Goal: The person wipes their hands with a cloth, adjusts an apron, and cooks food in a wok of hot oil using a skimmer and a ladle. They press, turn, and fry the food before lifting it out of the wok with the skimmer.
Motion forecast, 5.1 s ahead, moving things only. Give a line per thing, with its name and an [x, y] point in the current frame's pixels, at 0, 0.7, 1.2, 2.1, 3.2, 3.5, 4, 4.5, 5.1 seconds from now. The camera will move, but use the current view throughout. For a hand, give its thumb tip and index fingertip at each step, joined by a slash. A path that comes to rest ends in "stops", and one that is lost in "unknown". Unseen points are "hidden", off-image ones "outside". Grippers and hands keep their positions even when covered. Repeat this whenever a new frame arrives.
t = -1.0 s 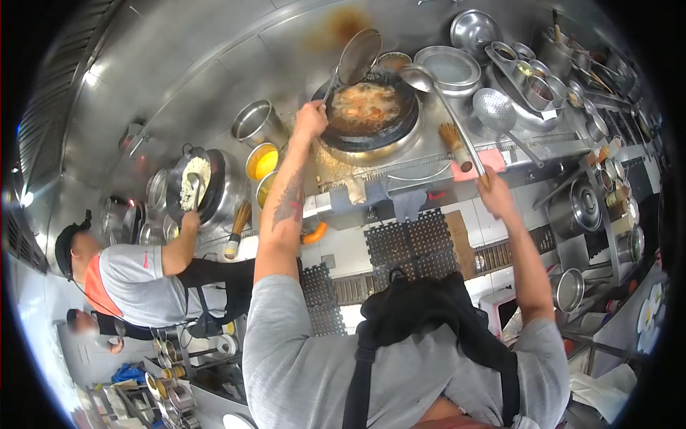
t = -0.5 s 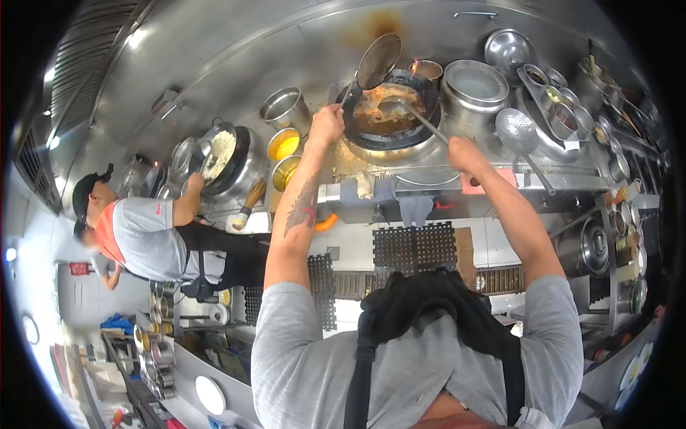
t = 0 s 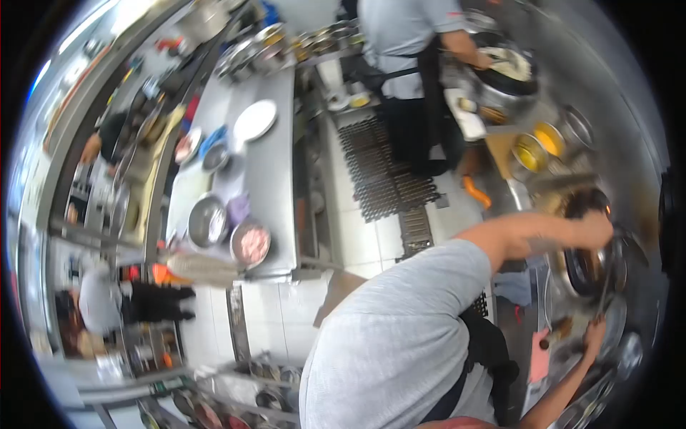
wire mesh skimmer: [630, 247] [619, 200] [638, 236] [639, 225] [631, 222] [629, 212] [635, 225] [636, 235] [639, 212]
long metal ladle with wooden grip: [605, 287] [616, 284] [604, 285] [625, 271] [600, 272] [616, 261] [630, 278] [603, 278] [622, 251]
left hand: [597, 243]/[599, 234] [598, 208]/[597, 204] [606, 216]/[609, 213] [603, 202]/[605, 196] [596, 205]/[598, 199] [593, 196]/[595, 190] [599, 204]/[600, 198] [603, 214]/[604, 209] [599, 193]/[600, 186]
right hand: [594, 321]/[600, 312] [600, 317]/[607, 311] [590, 317]/[590, 315] [609, 288]/[606, 289] [610, 286]/[609, 285] [622, 276]/[621, 274] [612, 301]/[606, 306] [602, 294]/[599, 295] [627, 254]/[626, 251]

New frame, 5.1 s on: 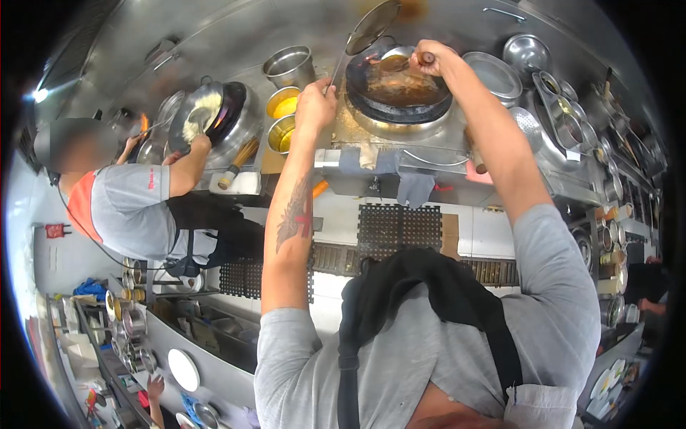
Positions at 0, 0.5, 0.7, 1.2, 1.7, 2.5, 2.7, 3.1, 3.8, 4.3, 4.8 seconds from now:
wire mesh skimmer: [369, 31] [378, 60] [388, 65] [419, 60] [406, 56] [387, 57] [376, 55] [377, 72] [408, 79] [402, 72] [413, 67]
long metal ladle with wooden grip: [407, 62] [439, 44] [460, 70] [514, 103] [487, 79] [493, 107] [495, 91] [462, 87] [447, 83] [481, 81] [495, 145]
golden fried food pieces: [399, 80] [399, 80] [399, 80] [399, 80] [399, 80] [399, 80] [399, 80] [399, 80] [404, 78] [399, 67] [409, 65]
left hand: [331, 87]/[326, 80] [357, 99]/[357, 100] [384, 96]/[389, 97] [409, 64]/[401, 65] [378, 79]/[372, 79] [381, 100]/[373, 102] [376, 91]/[370, 96] [367, 87]/[367, 91] [379, 103]/[383, 106] [370, 114]/[371, 115] [384, 112]/[384, 115]
right hand: [413, 55]/[409, 56] [448, 72]/[450, 74] [470, 105]/[469, 104] [522, 149]/[521, 147] [495, 112]/[492, 114] [496, 140]/[494, 139] [496, 128]/[493, 123] [468, 117]/[468, 113] [458, 110]/[457, 113] [490, 132]/[495, 119] [500, 193]/[505, 179]

